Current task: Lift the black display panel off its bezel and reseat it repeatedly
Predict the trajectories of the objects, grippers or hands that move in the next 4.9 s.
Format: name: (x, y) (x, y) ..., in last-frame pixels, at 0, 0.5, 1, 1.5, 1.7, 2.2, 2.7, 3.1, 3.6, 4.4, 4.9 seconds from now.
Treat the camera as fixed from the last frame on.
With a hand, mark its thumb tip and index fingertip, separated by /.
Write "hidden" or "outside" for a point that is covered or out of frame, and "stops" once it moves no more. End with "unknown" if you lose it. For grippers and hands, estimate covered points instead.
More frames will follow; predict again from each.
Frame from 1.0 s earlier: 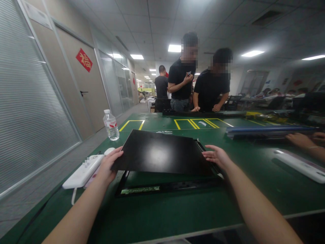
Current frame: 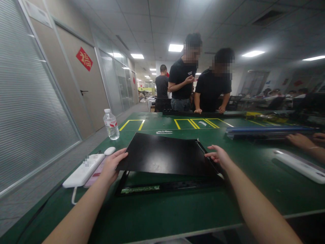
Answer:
left hand: (129, 155)/(129, 149) (131, 155)/(131, 150) (132, 156)/(131, 151) (132, 156)/(133, 151) (132, 156)/(132, 150) (134, 156)/(134, 151) (134, 157)/(134, 152) (135, 158)/(135, 153) (135, 159)/(135, 155) (134, 160)/(132, 156) (135, 160)/(132, 156)
right hand: (212, 146)/(208, 148) (212, 146)/(208, 148) (212, 146)/(208, 148) (212, 146)/(208, 148) (212, 146)/(209, 148) (211, 147)/(209, 148) (210, 148)/(209, 149) (209, 149)/(208, 151) (208, 151)/(207, 153) (209, 153)/(207, 154) (208, 153)/(207, 156)

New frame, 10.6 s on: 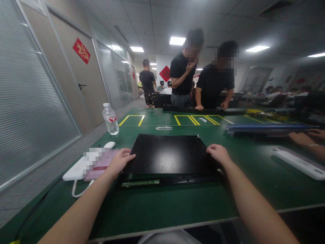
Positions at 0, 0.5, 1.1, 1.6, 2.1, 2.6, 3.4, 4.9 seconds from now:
left hand: (137, 155)/(132, 152) (137, 155)/(132, 152) (137, 155)/(132, 152) (136, 154)/(132, 151) (135, 155)/(133, 153) (136, 160)/(134, 159) (136, 160)/(134, 159) (136, 178)/(143, 159)

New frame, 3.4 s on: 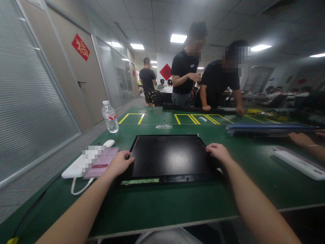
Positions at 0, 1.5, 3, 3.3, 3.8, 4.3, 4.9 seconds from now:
left hand: (135, 158)/(134, 158) (135, 176)/(143, 157) (128, 163)/(138, 155) (128, 162)/(139, 155) (126, 162)/(137, 158) (128, 161)/(137, 157) (132, 177)/(137, 159)

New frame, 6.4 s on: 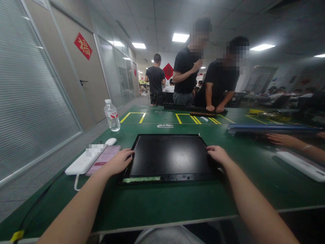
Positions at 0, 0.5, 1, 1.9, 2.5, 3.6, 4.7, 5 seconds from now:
left hand: (133, 157)/(136, 154) (132, 158)/(137, 155) (132, 158)/(138, 156) (130, 157)/(135, 154) (129, 158)/(135, 154) (129, 158)/(136, 153) (128, 159)/(137, 150) (131, 155)/(137, 144)

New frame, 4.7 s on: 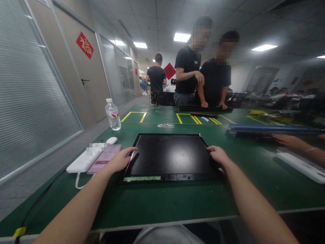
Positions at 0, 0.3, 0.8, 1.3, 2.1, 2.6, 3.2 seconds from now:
black display panel: (171, 153) (170, 151) (170, 151) (170, 152) (169, 151) (169, 148) (167, 145)
left hand: (129, 158)/(137, 149) (132, 154)/(137, 143) (138, 153)/(135, 145) (139, 156)/(138, 146) (136, 153)/(136, 145) (136, 148)/(137, 137) (133, 143)/(132, 134)
right hand: (212, 155)/(205, 150) (212, 155)/(205, 150) (212, 155)/(205, 149) (212, 155)/(206, 150) (209, 154)/(204, 150) (207, 151)/(205, 146) (205, 148)/(204, 149)

